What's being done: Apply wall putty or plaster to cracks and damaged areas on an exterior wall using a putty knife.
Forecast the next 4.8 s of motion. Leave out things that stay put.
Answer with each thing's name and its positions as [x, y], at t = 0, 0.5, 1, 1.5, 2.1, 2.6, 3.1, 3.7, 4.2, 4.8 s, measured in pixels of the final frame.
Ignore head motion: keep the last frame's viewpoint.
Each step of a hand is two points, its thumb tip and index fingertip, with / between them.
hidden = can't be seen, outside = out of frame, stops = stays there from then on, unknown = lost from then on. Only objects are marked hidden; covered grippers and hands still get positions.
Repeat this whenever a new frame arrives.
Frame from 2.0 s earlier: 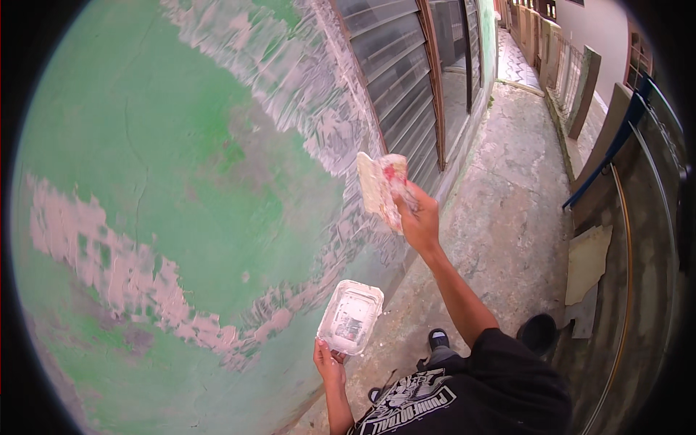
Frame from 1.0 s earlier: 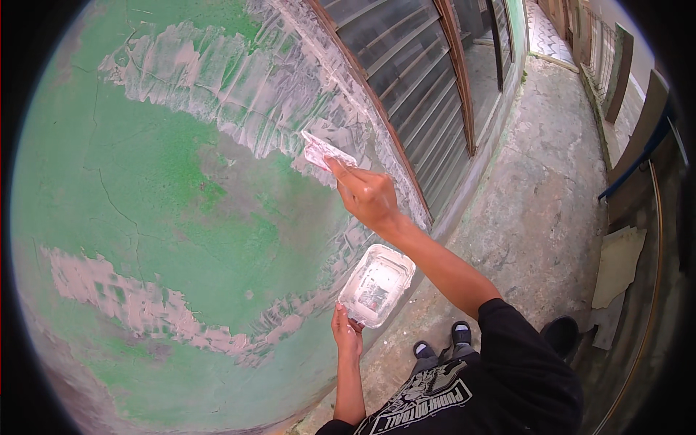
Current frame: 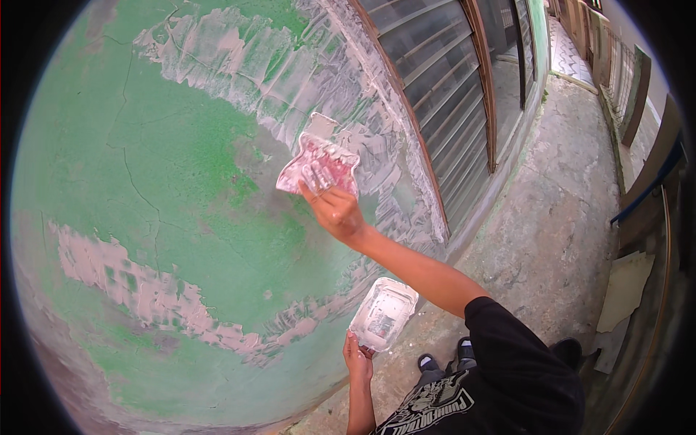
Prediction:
red putty scraper coated in white plaster: [321, 166] [335, 140] [346, 146] [350, 172] [347, 180] [348, 180] [334, 177] [326, 171] [349, 161] [359, 165]
right hand: [322, 198]/[303, 181] [333, 172]/[319, 153] [342, 179]/[328, 159] [351, 199]/[336, 186] [350, 207]/[336, 190] [349, 209]/[334, 192] [334, 208]/[317, 192] [327, 202]/[307, 186] [355, 196]/[339, 178] [361, 194]/[347, 179]

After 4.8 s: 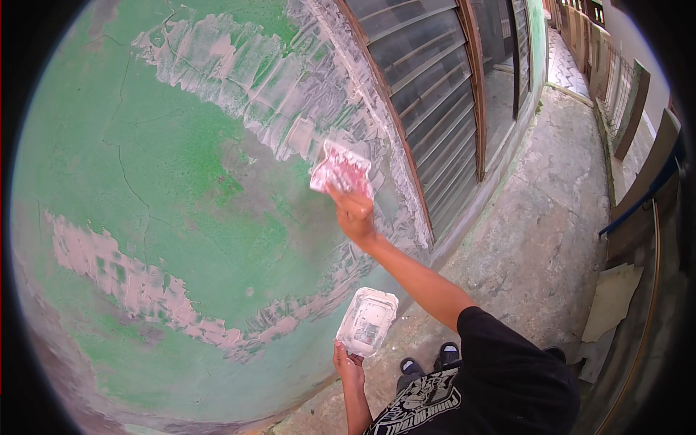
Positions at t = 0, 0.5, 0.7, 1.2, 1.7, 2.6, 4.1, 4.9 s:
red putty scraper coated in white plaster: [343, 171] [416, 269] [453, 290] [435, 304] [418, 328] [414, 327] [447, 294] [445, 287]
clear plastic putty tub: [367, 322] [375, 314] [382, 304] [402, 313] [407, 333] [404, 332] [426, 316] [419, 304]
left hand: [336, 342]/[344, 333] [353, 335]/[357, 328] [356, 329]/[360, 319] [383, 341]/[372, 325] [413, 365]/[395, 341] [415, 365]/[393, 335] [426, 344]/[404, 317] [424, 341]/[397, 319]
right hand: [344, 198]/[330, 183] [431, 266]/[430, 249] [464, 285]/[459, 276] [437, 292]/[442, 284] [425, 315]/[428, 308] [422, 315]/[421, 308] [459, 283]/[457, 278] [446, 277]/[453, 266]

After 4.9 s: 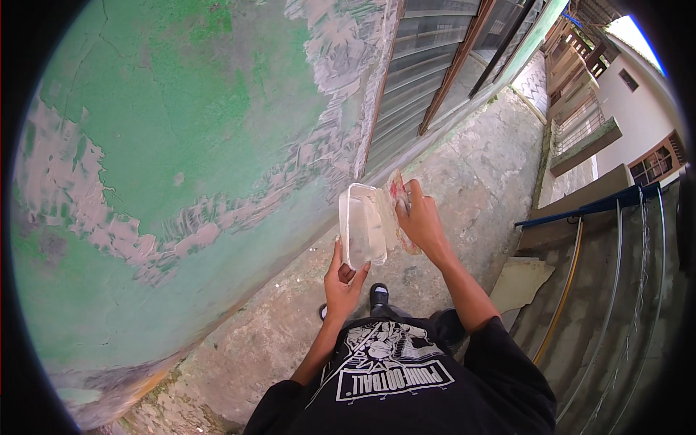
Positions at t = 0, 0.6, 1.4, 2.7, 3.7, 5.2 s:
red putty scraper coated in white plaster: [398, 212] [393, 215] [347, 241] [358, 274] [356, 220] [391, 107]
clear plastic putty tub: [364, 225] [356, 225] [366, 271] [362, 278] [327, 260] [301, 249]
left hand: [366, 267]/[337, 239] [354, 264]/[329, 243] [321, 249]/[337, 247] [313, 255]/[331, 260] [279, 260]/[298, 258] [256, 252]/[269, 246]
right hand: [401, 202]/[410, 193] [399, 205]/[407, 190] [367, 239]/[354, 226] [366, 264]/[350, 257] [366, 209]/[358, 196] [410, 109]/[405, 99]

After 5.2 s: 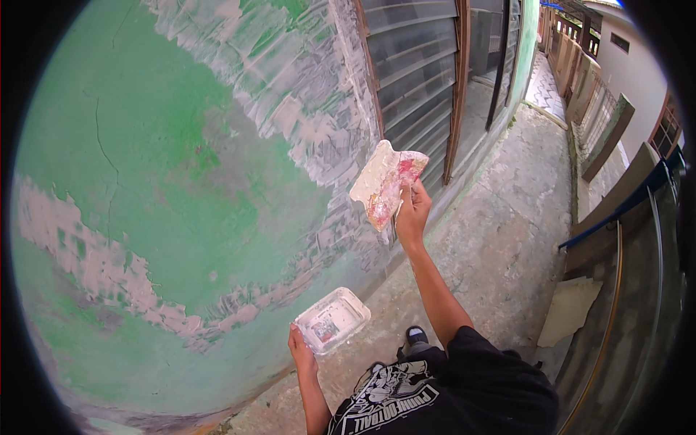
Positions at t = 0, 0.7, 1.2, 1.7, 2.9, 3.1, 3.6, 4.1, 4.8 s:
red putty scraper coated in white plaster: [386, 185] [288, 73] [267, 95] [259, 106] [260, 93] [258, 88] [254, 90] [260, 102] [256, 118]
clear plastic putty tub: [332, 321] [334, 309] [322, 327] [319, 331] [328, 327] [326, 328] [324, 328] [324, 326] [318, 333]
left hand: [291, 326]/[303, 320] [294, 318]/[308, 312] [284, 339]/[295, 332] [283, 343]/[293, 335] [290, 337]/[303, 330] [289, 339]/[301, 333] [287, 340]/[298, 332] [287, 335]/[299, 329] [282, 342]/[293, 336]
right hand: [404, 182]/[398, 173] [287, 107]/[281, 70] [261, 126]/[249, 93] [252, 141]/[239, 110] [269, 115]/[261, 91] [277, 108]/[269, 83] [266, 116]/[259, 84] [261, 131]/[253, 92] [250, 145]/[242, 117]

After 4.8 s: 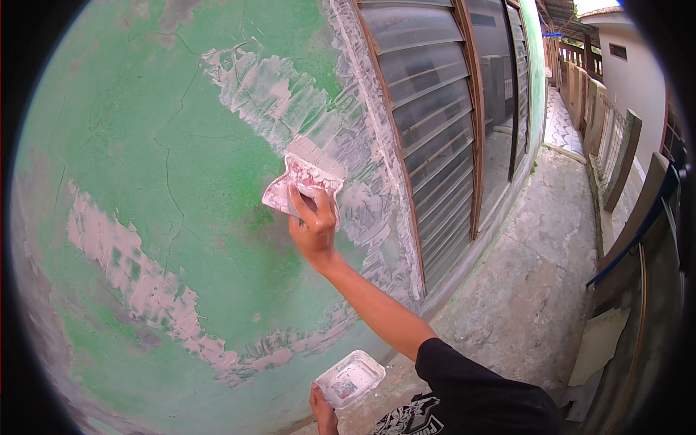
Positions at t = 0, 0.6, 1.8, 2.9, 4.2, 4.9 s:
red putty scraper coated in white plaster: [303, 186] [304, 179] [309, 182] [337, 194] [353, 205] [353, 215]
clear plastic putty tub: [349, 380] [347, 384] [351, 386] [352, 386] [356, 387] [362, 387]
left hand: [313, 386]/[324, 381] [311, 392]/[322, 386] [314, 392]/[325, 387] [314, 393]/[326, 387] [321, 394]/[332, 388] [326, 393]/[336, 388]
right hand: [298, 209]/[293, 185] [298, 203]/[294, 177] [306, 207]/[299, 176] [334, 218]/[330, 191] [347, 231]/[343, 204] [345, 239]/[343, 213]

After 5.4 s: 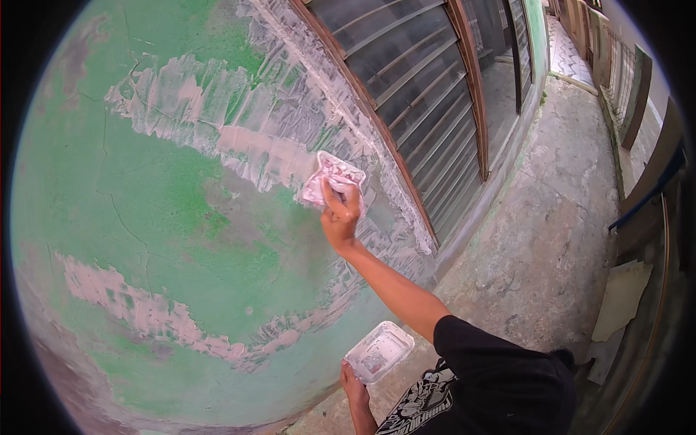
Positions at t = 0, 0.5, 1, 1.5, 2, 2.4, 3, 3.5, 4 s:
red putty scraper coated in white plaster: [334, 181] [338, 232] [413, 274] [413, 284] [405, 267] [408, 273] [395, 279] [395, 275] [429, 270]
clear plastic putty tub: [378, 351] [385, 340] [419, 313] [440, 306] [426, 298] [420, 301] [413, 283] [412, 291] [397, 280]
left hand: [342, 363]/[353, 356] [349, 351]/[358, 343] [372, 316]/[380, 310] [391, 302]/[408, 298] [396, 312]/[397, 298] [393, 315]/[391, 300] [384, 310]/[383, 297] [384, 312]/[384, 299] [379, 314]/[373, 301]
right hand: [335, 207]/[324, 181] [351, 249]/[337, 231] [424, 271]/[419, 260] [427, 283]/[421, 275] [415, 266]/[415, 255] [413, 264]/[417, 254] [403, 275]/[399, 261] [400, 264]/[404, 256] [428, 254]/[432, 247]

